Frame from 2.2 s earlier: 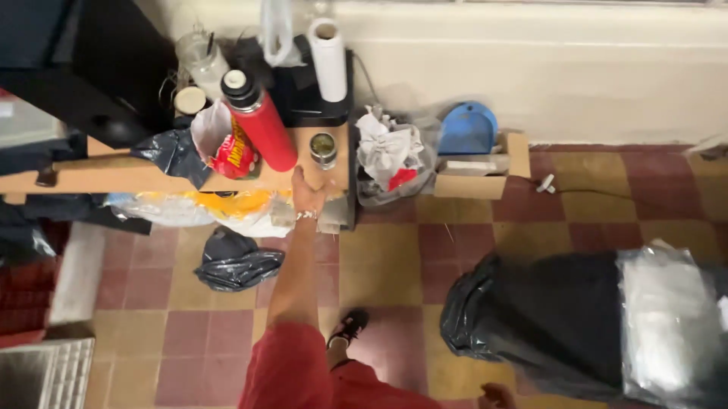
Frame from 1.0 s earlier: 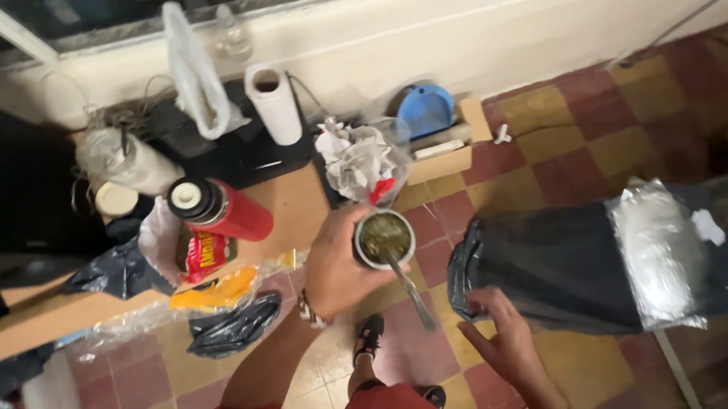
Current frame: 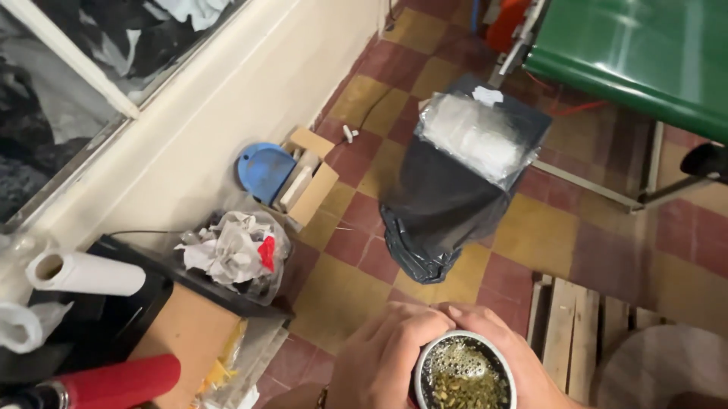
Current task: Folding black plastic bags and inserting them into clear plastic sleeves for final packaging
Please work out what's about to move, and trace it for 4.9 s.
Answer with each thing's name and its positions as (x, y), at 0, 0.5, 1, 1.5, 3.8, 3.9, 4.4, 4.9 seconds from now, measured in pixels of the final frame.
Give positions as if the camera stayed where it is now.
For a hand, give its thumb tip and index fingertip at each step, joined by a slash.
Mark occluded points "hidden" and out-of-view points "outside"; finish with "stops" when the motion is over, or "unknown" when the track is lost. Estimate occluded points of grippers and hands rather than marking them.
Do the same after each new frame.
metal mate cup with straw: (464, 375) (509, 391) (463, 407) outside hidden hidden hidden hidden
left hand: (458, 382)/(444, 321) (525, 400)/(499, 339) outside/(440, 349) outside/(305, 371) (509, 281)/(501, 273) (552, 275)/(547, 271) (601, 312)/(590, 311) (631, 264)/(621, 263)
right hand: (468, 391)/(455, 311) (502, 386)/(487, 328) (467, 406)/(451, 332) outside/(366, 340) outside/(719, 388) outside outside outside

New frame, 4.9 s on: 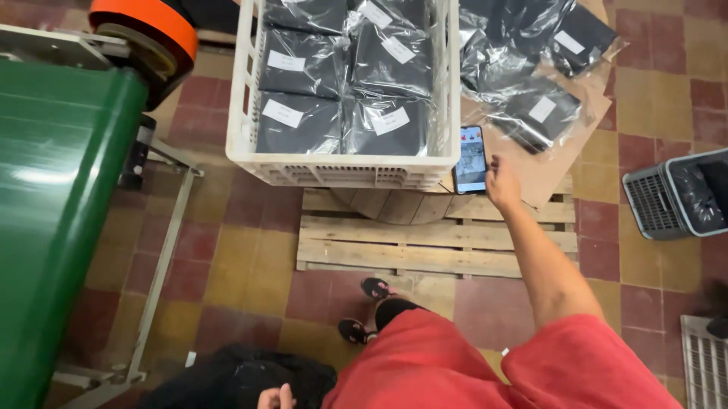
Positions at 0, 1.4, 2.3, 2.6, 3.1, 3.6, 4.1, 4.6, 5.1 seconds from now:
left hand: (288, 380)/(289, 392) (283, 311)/(281, 321) (33, 361)/(23, 371) (55, 296)/(9, 282) (6, 271)/outside outside outside outside outside
right hand: (492, 169)/(495, 154) (457, 220)/(463, 220) (34, 169)/(44, 139) (57, 171)/(78, 138) outside outside outside outside outside

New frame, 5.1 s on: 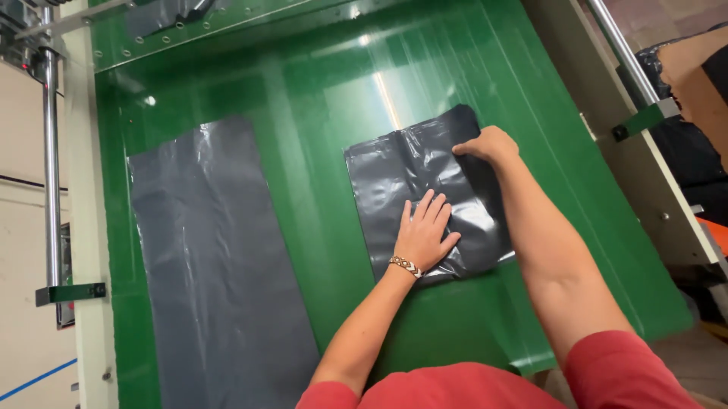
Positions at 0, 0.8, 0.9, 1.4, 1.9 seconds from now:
black plastic bag: (427, 193) (444, 240) (444, 240) (446, 231) (447, 254)
left hand: (460, 232)/(449, 207) (360, 228)/(363, 223) (367, 237)/(351, 224) (438, 244)/(412, 209) (443, 324)/(436, 319)
right hand: (451, 149)/(477, 143) (523, 249)/(506, 239) (530, 259)/(510, 238) (423, 241)/(433, 197) (425, 320)/(420, 290)

